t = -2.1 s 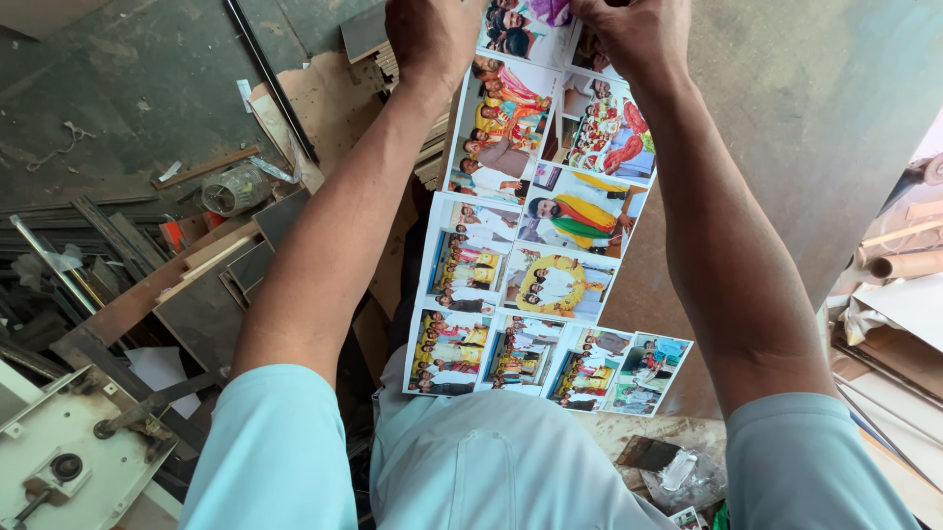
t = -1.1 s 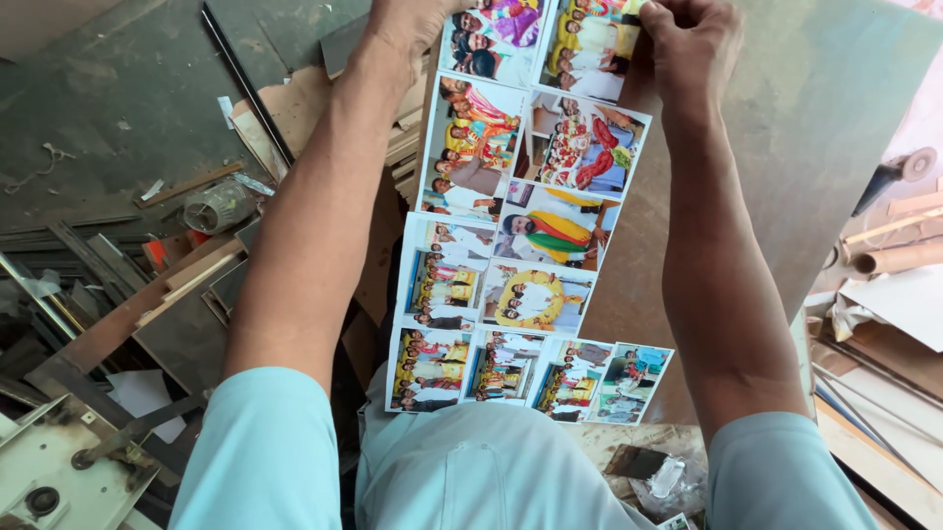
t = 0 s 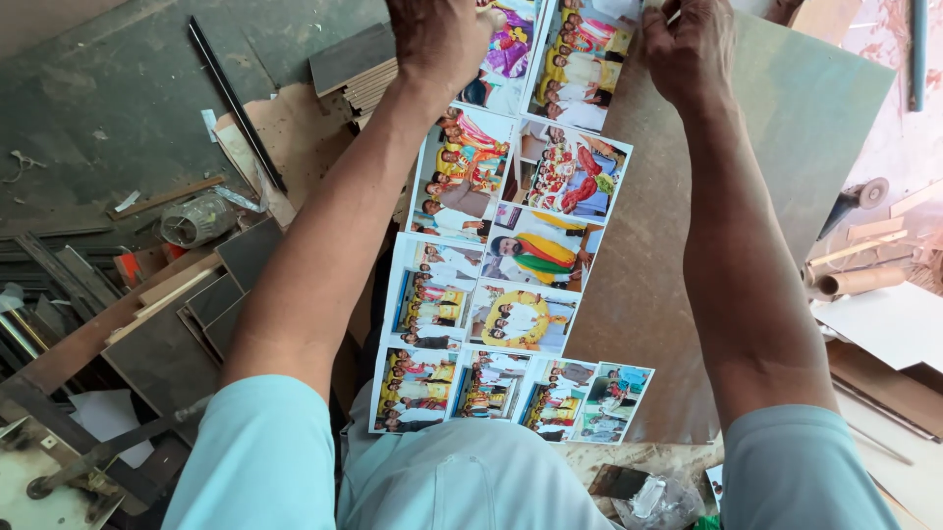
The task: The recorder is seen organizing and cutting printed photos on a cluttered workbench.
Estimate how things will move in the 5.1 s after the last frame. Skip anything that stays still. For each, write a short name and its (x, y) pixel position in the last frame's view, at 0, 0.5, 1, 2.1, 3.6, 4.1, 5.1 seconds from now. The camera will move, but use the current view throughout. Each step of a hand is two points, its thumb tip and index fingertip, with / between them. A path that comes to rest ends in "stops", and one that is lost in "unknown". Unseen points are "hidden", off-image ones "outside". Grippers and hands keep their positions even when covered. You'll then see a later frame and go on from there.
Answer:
group photo with yellow backdrop and pink sari: (585, 62) (582, 63) (617, 47) (587, 59) (584, 62) (587, 58) (566, 81)
right hand: (656, 16)/(664, 15) (641, 33)/outside (702, 18)/(690, 10) (636, 37)/(635, 34) (620, 45)/(626, 48) (607, 69)/(622, 78) (585, 104)/(601, 119)

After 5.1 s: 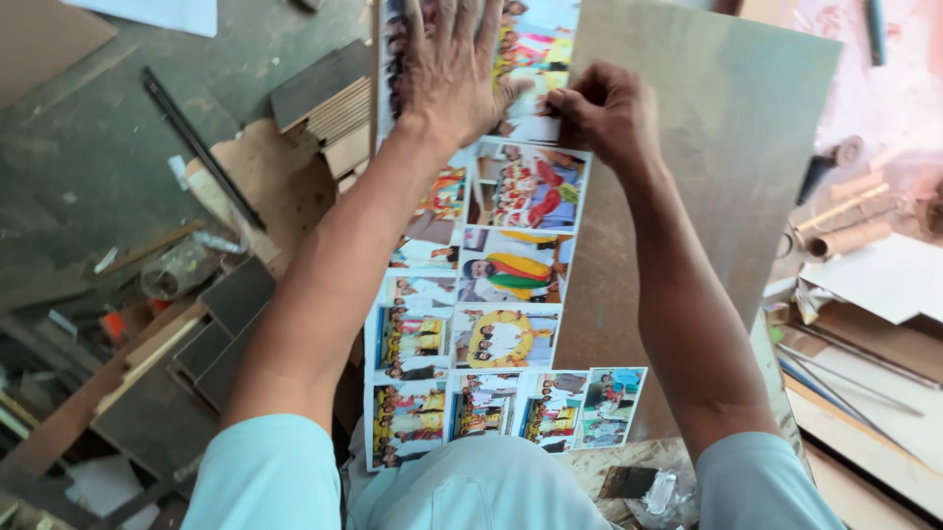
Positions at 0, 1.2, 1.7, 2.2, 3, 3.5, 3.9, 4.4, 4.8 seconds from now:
group photo with yellow backdrop and pink sari: (535, 69) (532, 157) hidden hidden hidden hidden hidden hidden hidden
group photo with green trees: hidden (598, 509) (598, 509) (598, 509) (621, 517) (657, 448) (601, 268) (583, 248) (583, 248)
left hand: (534, 80)/outside (556, 236)/(555, 149) unknown
right hand: (558, 93)/(574, 106) (683, 502)/(678, 505) outside outside outside (661, 511)/(659, 503) (632, 326)/(630, 323) (605, 298)/(608, 298) (605, 297)/(610, 297)

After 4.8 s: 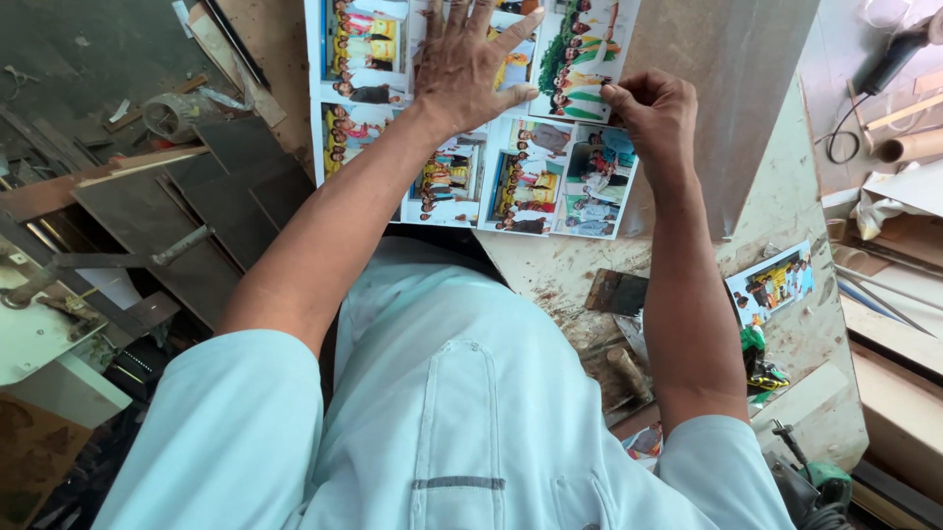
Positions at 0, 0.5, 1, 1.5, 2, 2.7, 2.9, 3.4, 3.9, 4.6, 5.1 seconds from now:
photo of people at an orange desk: (702, 462) (702, 462) (702, 462) (702, 462) (702, 462) (702, 462) (702, 462) (702, 462) (693, 461) (704, 449) (710, 406)
left hand: (531, 97)/(540, 14) (535, 105)/(543, 31) (536, 104)/(547, 29) (534, 111)/(547, 32) (533, 117)/(542, 31) (604, 118)/(619, 35) (595, 203)/(626, 121) (631, 289)/(644, 214) (580, 247)/(587, 174) (286, 90)/(311, 97) (216, 13)/(251, 23)
right hand: (606, 88)/(612, 92) (608, 95)/(612, 101) (606, 95)/(612, 101) (602, 99)/(610, 103) (593, 106)/(613, 115) (658, 203)/(663, 231) (730, 341)/(719, 354) (611, 513)/(604, 517) (670, 448)/(665, 468) (698, 475)/(701, 481) unknown

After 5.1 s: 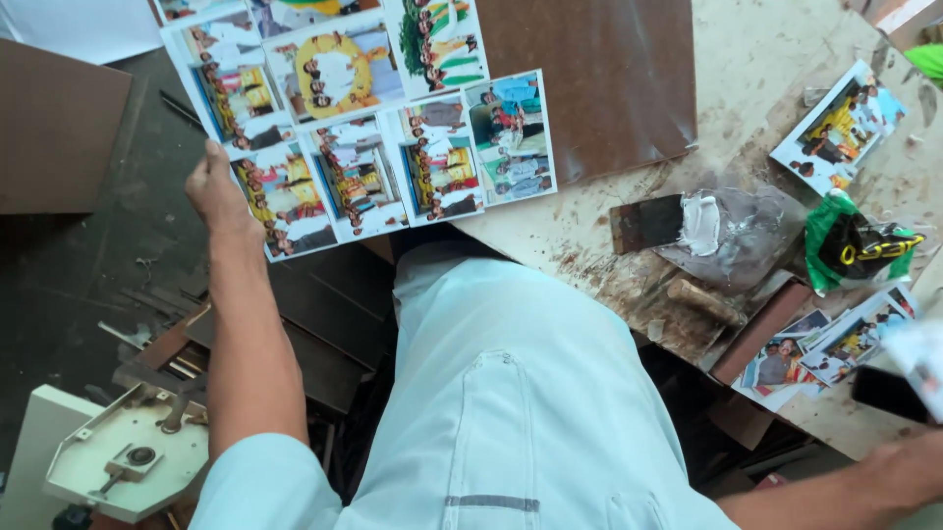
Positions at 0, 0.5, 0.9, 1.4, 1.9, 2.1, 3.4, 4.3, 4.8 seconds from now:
photo of people at an orange desk: (824, 268) (728, 165) (731, 155) (694, 141) (652, 125) (626, 107) outside stops
group photo with blue and white shirts: (860, 334) (860, 334) (860, 334) (860, 334) (860, 334) (860, 334) (860, 334) (880, 360) (868, 327)
photo of two men with red scarf and yellow robe: (778, 361) (778, 361) (778, 361) (778, 361) (778, 361) (778, 361) (778, 361) (778, 361) (822, 402)
left hand: (209, 141)/(236, 137) (302, 182)/(234, 152) (368, 228)/(326, 173) (440, 227)/(411, 168) (498, 217)/(473, 153) (525, 205)/(507, 141) (577, 165)/(558, 104) (632, 169)/(618, 96) (601, 166)/(594, 99)

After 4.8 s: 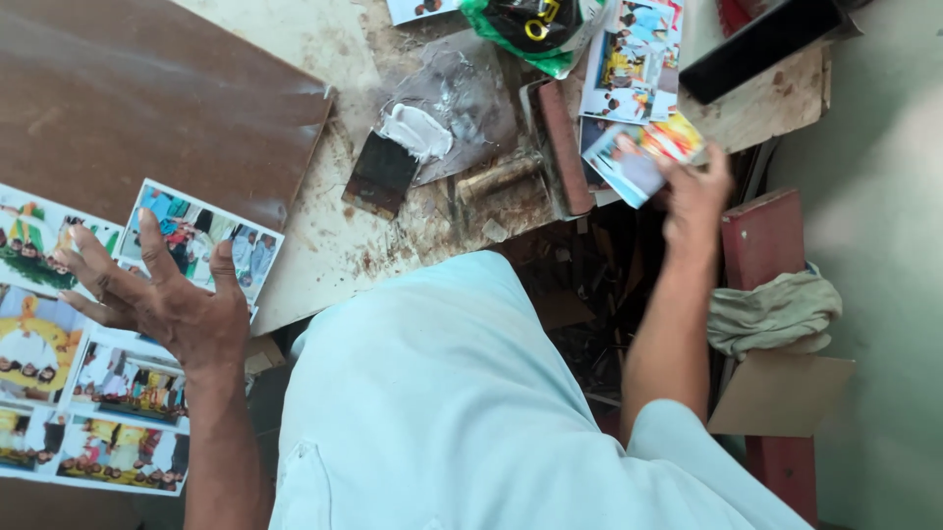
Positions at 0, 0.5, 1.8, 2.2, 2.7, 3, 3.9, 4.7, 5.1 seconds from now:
photo of two men with red scarf and yellow robe: (644, 156) (390, 123) (208, 204) (208, 203) (213, 205) (215, 202) (219, 201) (219, 207) (211, 224)
left hand: (224, 251)/(149, 222) (229, 270)/(162, 252) (214, 273)/(132, 262) (214, 271)/(129, 259) (230, 267)/(133, 253) (231, 268)/(136, 254) (238, 265)/(145, 248) (208, 269)/(119, 258) (243, 279)/(163, 259)
right hand: (661, 161)/(705, 133) (405, 129)/(395, 90) (195, 208)/(190, 193) (197, 205)/(192, 191) (204, 202)/(197, 187) (209, 196)/(203, 180) (218, 190)/(222, 168) (227, 200)/(244, 168) (267, 203)/(298, 172)

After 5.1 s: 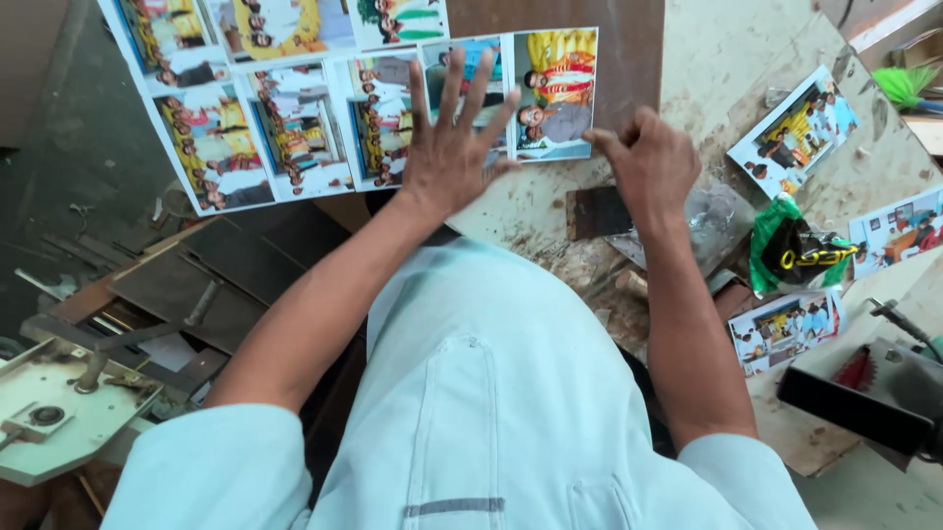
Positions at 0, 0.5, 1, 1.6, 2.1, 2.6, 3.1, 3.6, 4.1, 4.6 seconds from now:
left hand: (526, 160)/(514, 87) (542, 194)/(539, 108) (588, 196)/(605, 100) (363, 226)/(302, 164) (231, 227)/(149, 183) (303, 228)/(247, 165) (336, 223)/(298, 162) (396, 208)/(384, 148) (422, 197)/(413, 123) (415, 192)/(396, 109)
right hand: (586, 137)/(628, 148) (647, 161)/(673, 190) (753, 294)/(749, 319) (688, 334)/(687, 354) (635, 301)/(645, 321) (632, 303)/(633, 329) (628, 290)/(629, 314) (629, 308)/(630, 337) (745, 428)/(736, 442) (767, 415)/(764, 421)

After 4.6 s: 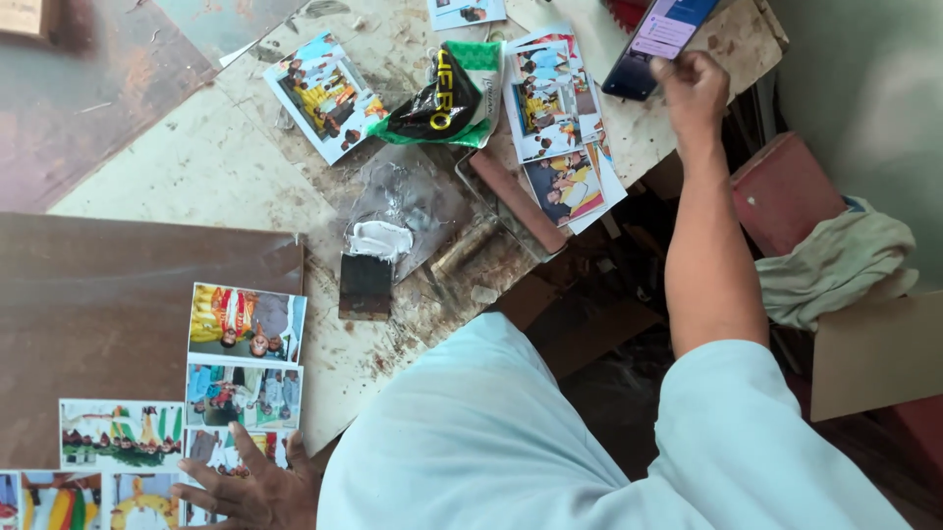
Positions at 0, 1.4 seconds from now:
left hand: (294, 430)/(236, 425) (287, 413)/(221, 412)
right hand: (650, 63)/(664, 63) (638, 75)/(647, 74)

